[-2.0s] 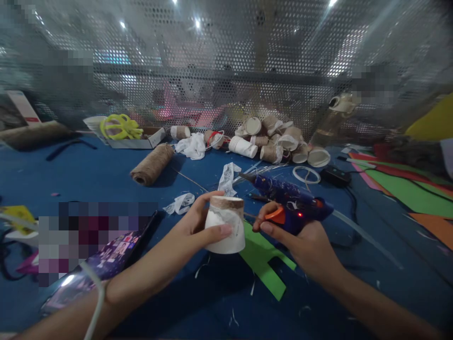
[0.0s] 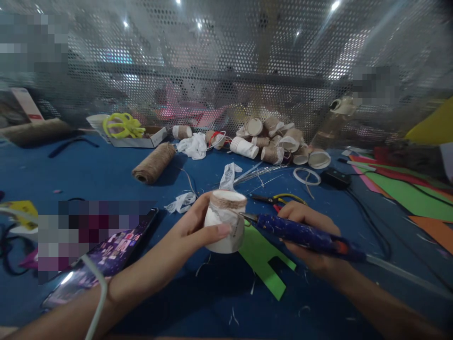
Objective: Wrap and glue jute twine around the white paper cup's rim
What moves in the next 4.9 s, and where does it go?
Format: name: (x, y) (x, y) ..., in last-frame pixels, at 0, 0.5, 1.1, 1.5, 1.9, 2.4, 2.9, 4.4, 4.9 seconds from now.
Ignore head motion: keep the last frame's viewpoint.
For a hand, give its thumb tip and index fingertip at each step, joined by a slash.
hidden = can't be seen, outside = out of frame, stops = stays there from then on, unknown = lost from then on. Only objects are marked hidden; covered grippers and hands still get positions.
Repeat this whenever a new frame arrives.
blue hot glue gun: (306, 236) (314, 236) (316, 244) (316, 243) (316, 246) (315, 247) (314, 247) (313, 253) (313, 252)
left hand: (237, 220)/(236, 199) (235, 222)/(232, 196) (236, 224)/(234, 198) (234, 222)/(232, 195) (232, 221)/(228, 193) (234, 220)/(227, 193) (234, 220)/(226, 194) (234, 219)/(222, 188) (230, 220)/(221, 189)
right hand: (280, 235)/(290, 241) (286, 231)/(300, 239) (284, 231)/(308, 244) (285, 229)/(306, 243) (286, 228)/(305, 244) (286, 231)/(304, 246) stops

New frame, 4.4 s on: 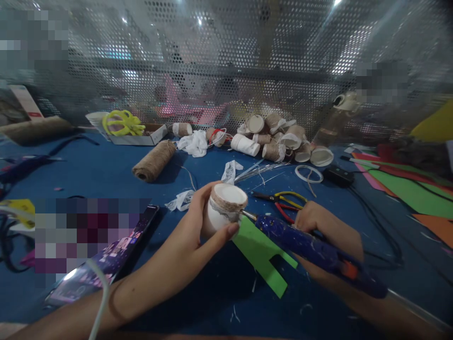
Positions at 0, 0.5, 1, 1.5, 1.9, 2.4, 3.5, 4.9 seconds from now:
white paper cup with twine rim: (224, 212) (223, 211) (223, 215) (222, 218) (222, 219) (222, 224) stops
left hand: (235, 218)/(223, 186) (232, 218)/(222, 186) (236, 220)/(226, 190) (240, 223)/(233, 200) (240, 224)/(232, 200) (239, 227)/(234, 205) (237, 226)/(229, 199) (238, 226)/(235, 200)

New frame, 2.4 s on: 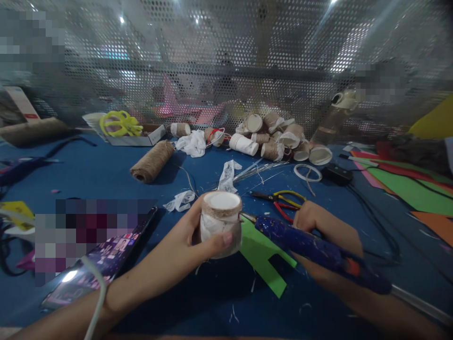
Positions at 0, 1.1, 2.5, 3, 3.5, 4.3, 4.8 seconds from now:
blue hot glue gun: (316, 250) (318, 252) (317, 248) (316, 247) (316, 248) (315, 246) (291, 215)
left hand: (237, 227)/(232, 205) (235, 226)/(227, 199) (236, 226)/(233, 200) (236, 221)/(227, 195) (236, 222)/(230, 200) (234, 220)/(226, 194) (230, 213)/(218, 190)
right hand: (287, 234)/(307, 249) (285, 236)/(308, 251) (285, 233)/(310, 249) (283, 231)/(307, 246) (284, 232)/(309, 248) (284, 232)/(310, 248) (280, 222)/(295, 229)

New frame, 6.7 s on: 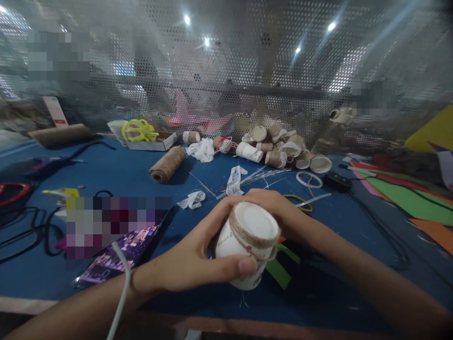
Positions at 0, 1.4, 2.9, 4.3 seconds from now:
white paper cup with twine rim: (246, 245) (234, 223) (236, 233) (246, 258)
left hand: (261, 270)/(259, 209) (252, 220)/(239, 205) (253, 224)/(237, 208) (264, 270)/(259, 234)
right hand: (240, 211)/(237, 215) (295, 234)/(284, 240) (277, 230)/(276, 241) (274, 240)/(277, 253)

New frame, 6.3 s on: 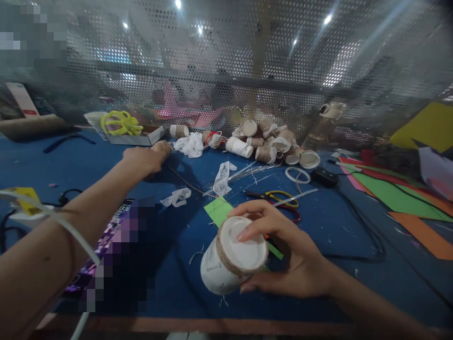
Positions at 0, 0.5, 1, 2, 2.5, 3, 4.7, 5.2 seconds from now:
white paper cup with twine rim: (234, 255) (234, 263) (234, 254) (235, 220) (216, 200) (220, 204) (235, 226) (227, 214)
blue hot glue gun: (245, 222) (245, 222) (245, 222) (245, 222) (245, 222) (260, 219) (302, 200) (300, 213)
spool of jute twine: (159, 151) (179, 158) (208, 168) stops
right hand: (242, 301)/(239, 246) (242, 310)/(237, 258) (240, 298)/(238, 245) (244, 250)/(247, 196) (260, 198)/(267, 209) (268, 230)/(283, 237) (267, 211)/(271, 218) (268, 220)/(270, 227)

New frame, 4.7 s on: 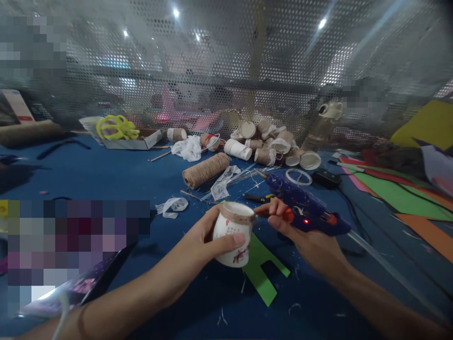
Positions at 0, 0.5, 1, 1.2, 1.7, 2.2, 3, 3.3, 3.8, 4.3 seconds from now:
white paper cup with twine rim: (233, 234) (224, 221) (237, 245) (250, 271) (263, 301) (264, 309) (227, 225) (230, 229) (231, 230) (230, 234)
blue hot glue gun: (306, 207) (304, 220) (314, 214) (304, 214) (291, 223) (289, 217) (313, 221) (323, 232) (307, 234) (308, 237)
left hand: (251, 230)/(244, 211) (232, 208)/(234, 200) (256, 260)/(252, 224) (266, 314)/(265, 254) outside/(278, 284) outside/(284, 291) (243, 225)/(237, 204) (236, 216)/(239, 204) (242, 223)/(240, 207) (248, 225)/(246, 216)
right hand: (267, 217)/(272, 225) (268, 227)/(271, 234) (281, 216)/(274, 226) (275, 219)/(265, 224) (267, 237)/(264, 248) (263, 224)/(255, 241) (281, 218)/(283, 237) (280, 221)/(278, 226) (279, 247)/(275, 262) (279, 257)/(263, 258)

